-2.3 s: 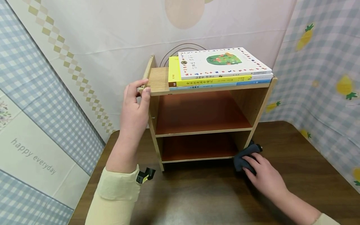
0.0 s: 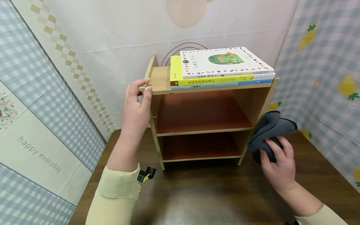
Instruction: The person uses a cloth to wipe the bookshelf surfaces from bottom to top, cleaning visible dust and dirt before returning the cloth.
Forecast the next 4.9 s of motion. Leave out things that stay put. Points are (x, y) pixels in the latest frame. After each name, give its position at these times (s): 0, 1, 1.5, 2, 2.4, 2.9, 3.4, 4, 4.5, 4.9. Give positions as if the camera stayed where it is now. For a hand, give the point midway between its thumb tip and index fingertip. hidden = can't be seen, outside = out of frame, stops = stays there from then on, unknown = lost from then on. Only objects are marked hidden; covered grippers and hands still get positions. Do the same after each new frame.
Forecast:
dark gray cloth with green lining: (270, 134) (257, 130) (252, 131) (247, 132) (237, 133) (228, 134) (220, 134) (210, 134) (198, 134) (189, 135)
right hand: (265, 145) (242, 143) (238, 143) (234, 144) (226, 145) (217, 146) (210, 147) (199, 146) (189, 147) (181, 148)

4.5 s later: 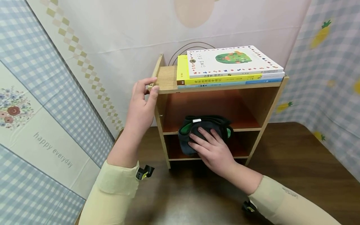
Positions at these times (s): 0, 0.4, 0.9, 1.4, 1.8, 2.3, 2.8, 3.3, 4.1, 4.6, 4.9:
dark gray cloth with green lining: (204, 134) (195, 134) (188, 135) (180, 135) (176, 135) (173, 139) (169, 147) (170, 148) (176, 155) (179, 156) (179, 156)
right hand: (194, 147) (187, 148) (180, 148) (171, 149) (168, 151) (166, 154) (165, 158) (167, 160) (171, 166) (175, 169) (174, 169)

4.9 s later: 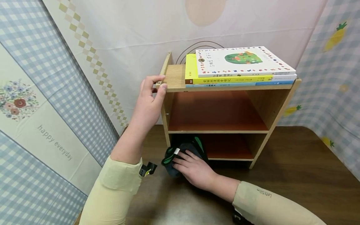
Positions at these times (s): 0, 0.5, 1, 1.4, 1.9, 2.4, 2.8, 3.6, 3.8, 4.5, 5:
dark gray cloth with green lining: (183, 155) (184, 155) (183, 155) (184, 153) (183, 152) (184, 153) (189, 155) (198, 170) (200, 172) (212, 168) (226, 150)
right hand: (178, 168) (180, 164) (181, 161) (183, 159) (184, 160) (188, 160) (195, 162) (206, 177) (208, 180) (219, 177) (232, 160)

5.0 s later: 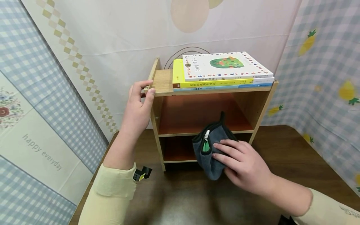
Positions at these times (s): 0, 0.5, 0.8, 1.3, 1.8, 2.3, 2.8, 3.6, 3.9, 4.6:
dark gray cloth with green lining: (214, 149) (224, 135) (231, 126) (232, 115) (237, 110) (244, 110) (243, 109) (238, 110) (235, 117) (230, 121)
right hand: (219, 159) (228, 147) (233, 138) (237, 127) (245, 116) (246, 110) (246, 105) (242, 112) (237, 121) (224, 132)

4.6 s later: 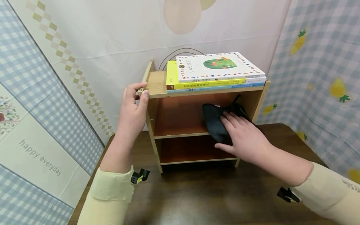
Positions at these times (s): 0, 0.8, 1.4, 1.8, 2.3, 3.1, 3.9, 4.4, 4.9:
dark gray cloth with green lining: (225, 121) (225, 122) (223, 122) (216, 122) (203, 123) (188, 124) (179, 125) stops
right hand: (219, 132) (218, 131) (211, 131) (202, 132) (189, 133) (173, 134) (165, 135) (160, 135) (161, 133)

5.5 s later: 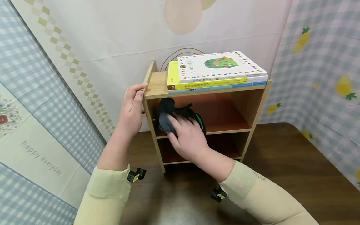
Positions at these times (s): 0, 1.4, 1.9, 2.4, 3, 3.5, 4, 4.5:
dark gray cloth with green lining: (177, 117) (157, 116) (164, 118) (167, 123) (169, 123) (168, 124) (166, 127) (172, 126)
right hand: (169, 123) (156, 117) (161, 125) (164, 133) (161, 135) (165, 135) (169, 138) (178, 138)

